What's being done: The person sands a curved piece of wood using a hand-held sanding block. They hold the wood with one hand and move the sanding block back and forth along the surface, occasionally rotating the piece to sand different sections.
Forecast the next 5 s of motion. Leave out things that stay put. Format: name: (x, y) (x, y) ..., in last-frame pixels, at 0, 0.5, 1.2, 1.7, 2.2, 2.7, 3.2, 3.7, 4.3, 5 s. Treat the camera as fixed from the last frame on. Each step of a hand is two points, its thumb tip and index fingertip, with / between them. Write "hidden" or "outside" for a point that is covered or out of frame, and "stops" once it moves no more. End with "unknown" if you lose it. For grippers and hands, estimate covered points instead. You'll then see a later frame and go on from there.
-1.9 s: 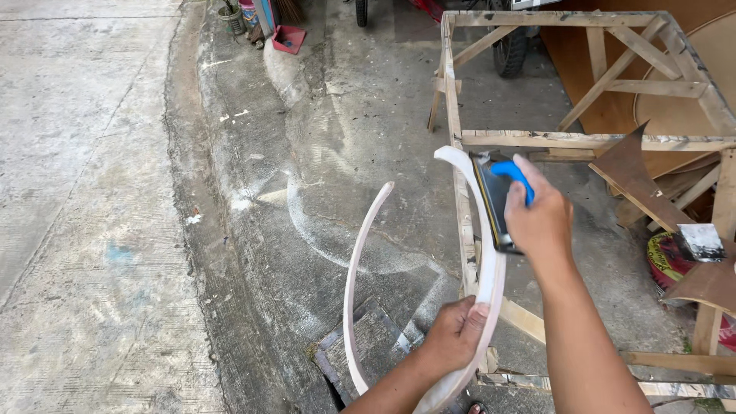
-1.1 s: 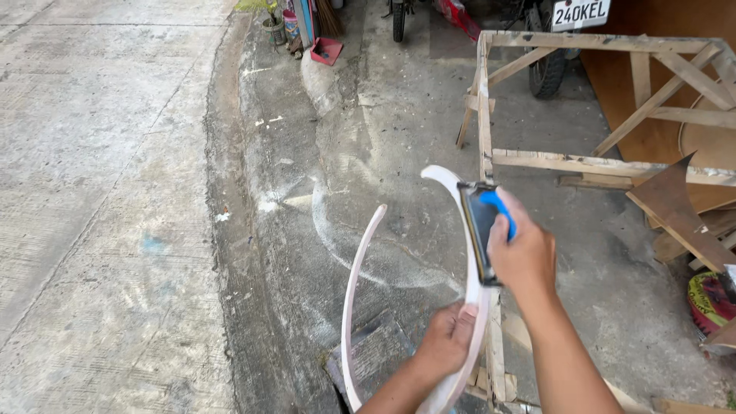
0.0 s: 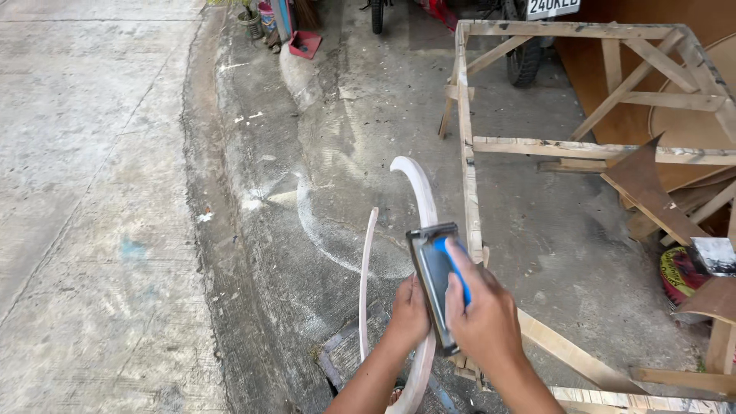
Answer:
white curved wooden piece: (428, 328) (436, 338) (451, 304) (445, 302) (461, 294) (463, 299) (484, 311) (487, 313) (484, 307) (491, 318)
sanding block with blue handle: (445, 285) (451, 281) (479, 235) (531, 211) (543, 250) (548, 253) (506, 266) (501, 271) (485, 296) (493, 290)
left hand: (418, 273)/(435, 296) (432, 288)/(454, 296) (444, 307)/(448, 335) (425, 320)/(442, 352) (433, 328)/(434, 370) (432, 334)/(437, 370) (435, 360)/(445, 373) (437, 366)/(448, 386) (431, 379)/(443, 402) (454, 385)/(445, 397)
right hand: (453, 282)/(453, 238) (462, 277)/(461, 234) (497, 221)/(500, 187) (548, 200)/(551, 173) (561, 240)/(569, 210) (560, 246)/(595, 214) (534, 255)/(500, 256) (521, 272)/(496, 270) (477, 331)/(475, 293) (507, 295)/(489, 285)

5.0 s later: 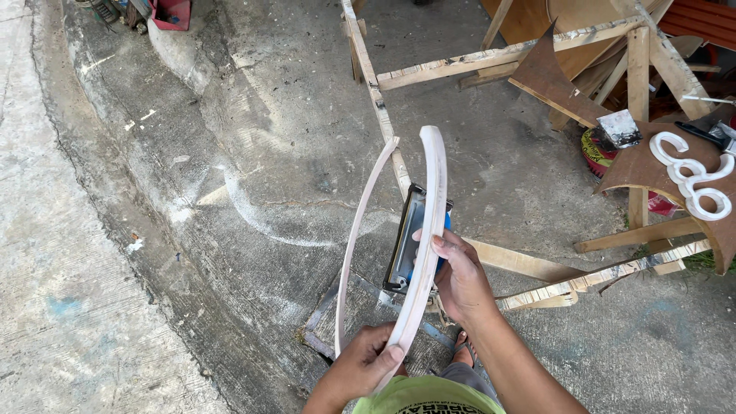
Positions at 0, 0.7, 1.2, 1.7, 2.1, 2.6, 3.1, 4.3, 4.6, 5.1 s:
white curved wooden piece: (423, 270) (364, 272) (375, 269) (396, 285) (405, 293) (412, 293) (425, 283) (430, 291) (413, 298) (429, 287)
sanding block with blue handle: (419, 241) (439, 191) (412, 217) (411, 252) (412, 250) (422, 251) (441, 208) (458, 227) (432, 264) (457, 217)
left hand: (402, 351)/(401, 360) (354, 258)/(388, 257) (368, 243)/(392, 238) (392, 245)/(409, 253) (401, 241)/(417, 264) (411, 262)/(422, 282) (419, 264)/(429, 289) (424, 280)/(437, 303) (411, 271)/(430, 274) (424, 280)/(439, 301)
right hand: (433, 243)/(415, 237) (454, 199)/(465, 157) (426, 214)/(427, 174) (427, 246)/(422, 206) (431, 244)/(424, 205) (432, 247)/(433, 207) (457, 194)/(462, 163) (473, 215)/(480, 185) (447, 262)/(451, 222) (474, 205)/(478, 177)

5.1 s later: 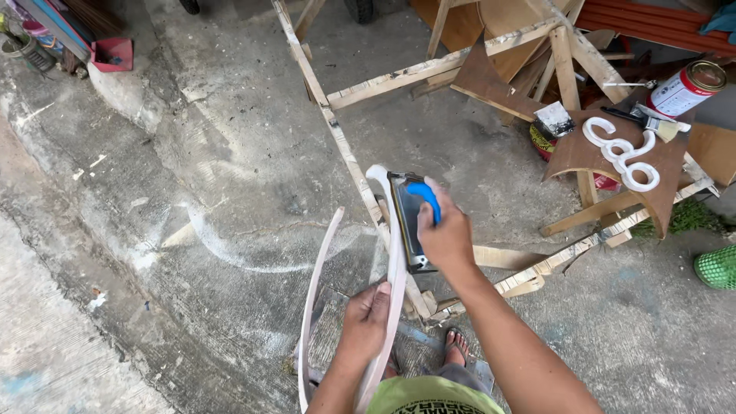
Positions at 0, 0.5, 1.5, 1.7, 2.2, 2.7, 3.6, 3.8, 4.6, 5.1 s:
white curved wooden piece: (397, 293) (370, 301) (369, 294) (368, 299) (381, 314) (469, 366) outside outside outside outside
sanding block with blue handle: (414, 221) (390, 274) (385, 257) (382, 270) (405, 323) (491, 330) outside outside outside outside
left hand: (390, 287)/(409, 305) (364, 286)/(385, 284) (360, 275)/(367, 304) (359, 280)/(371, 302) (372, 303)/(382, 322) (457, 354)/(476, 387) outside outside outside outside
right hand: (428, 207)/(428, 179) (399, 265)/(398, 224) (396, 252)/(393, 211) (394, 262)/(387, 221) (413, 321)/(396, 280) (501, 321)/(480, 276) outside/(588, 405) outside outside outside

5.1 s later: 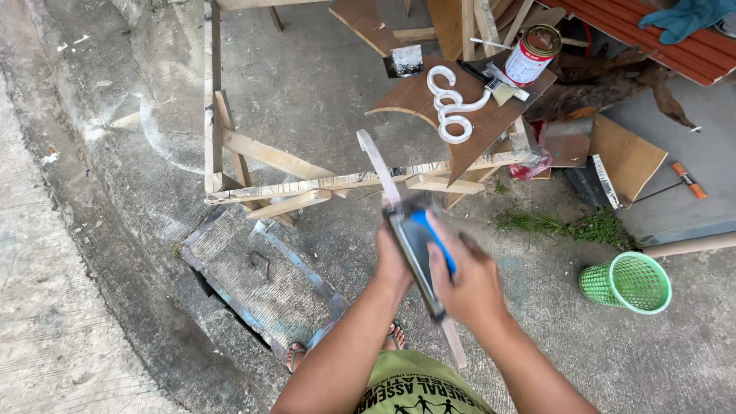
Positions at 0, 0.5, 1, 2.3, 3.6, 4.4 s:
white curved wooden piece: (408, 236) (407, 203) (397, 180) (414, 180) (411, 176) (400, 179)
sanding block with blue handle: (423, 255) (422, 230) (406, 191) (439, 193) (419, 154) (410, 171)
left hand: (393, 199)/(418, 209) (397, 181)/(411, 185) (384, 165)/(409, 169) (378, 144)/(397, 146) (404, 167)/(418, 169) (396, 156)/(411, 160)
right hand: (437, 248)/(430, 216) (429, 230)/(424, 197) (417, 192)/(408, 162) (447, 190)/(427, 170) (427, 151)/(420, 131) (413, 169)/(402, 145)

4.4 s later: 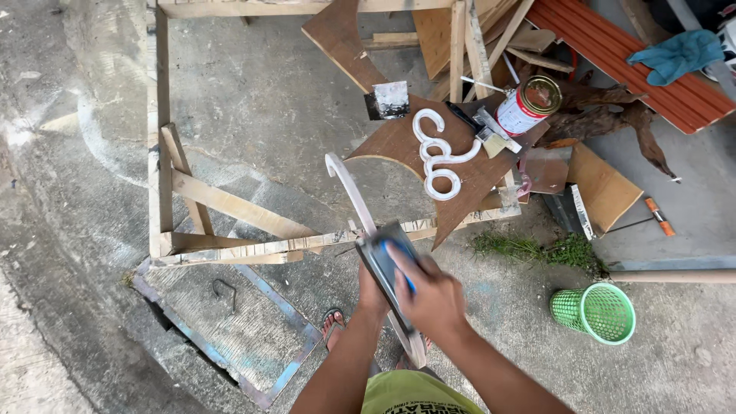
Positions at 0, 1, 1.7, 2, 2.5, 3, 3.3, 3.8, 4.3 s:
white curved wooden piece: (379, 255) (389, 262) (378, 259) (383, 258) (384, 264) (394, 265) (404, 263) (397, 255) (393, 257)
sanding block with blue handle: (394, 276) (375, 222) (403, 294) (395, 266) (413, 304) (419, 296) (428, 285) (420, 280) (415, 271)
left hand: (376, 229)/(392, 231) (362, 232)/(381, 228) (353, 230)/(375, 239) (369, 228)/(388, 235) (355, 225)/(372, 228) (362, 219)/(383, 237) (381, 212)/(402, 217) (394, 231)/(408, 237) (382, 236)/(396, 247)
right hand: (398, 272)/(385, 245) (381, 209)/(374, 180) (409, 291)/(402, 263) (403, 259)/(392, 230) (419, 300)/(408, 273) (426, 292)/(417, 262) (440, 282)/(425, 248) (426, 274)/(407, 243) (421, 273)/(406, 243)

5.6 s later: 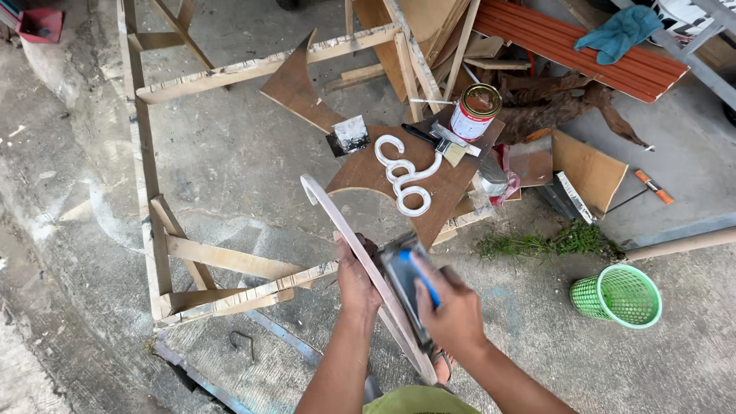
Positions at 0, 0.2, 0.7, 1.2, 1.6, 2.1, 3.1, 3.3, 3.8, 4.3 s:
white curved wooden piece: (375, 274) (377, 278) (383, 275) (384, 265) (388, 267) (392, 260) (388, 262) (388, 260) (394, 265) (388, 273)
sanding block with blue handle: (411, 290) (448, 239) (433, 270) (415, 293) (409, 287) (390, 234) (387, 259) (399, 264) (396, 243) (389, 251)
left hand: (342, 233)/(361, 245) (340, 235)/(362, 241) (351, 241)/(375, 242) (344, 235)/(367, 248) (358, 240)/(405, 234) (378, 234)/(396, 229) (373, 237)/(394, 237) (377, 247)/(395, 245) (378, 244)/(396, 232) (355, 228)/(383, 223)
right hand: (424, 285)/(411, 256) (459, 234)/(448, 219) (457, 256)/(443, 239) (424, 297)/(419, 272) (416, 289)/(413, 260) (396, 225)/(391, 198) (393, 255)/(383, 227) (405, 263)/(401, 229) (402, 236)/(401, 205) (398, 242)/(392, 211)

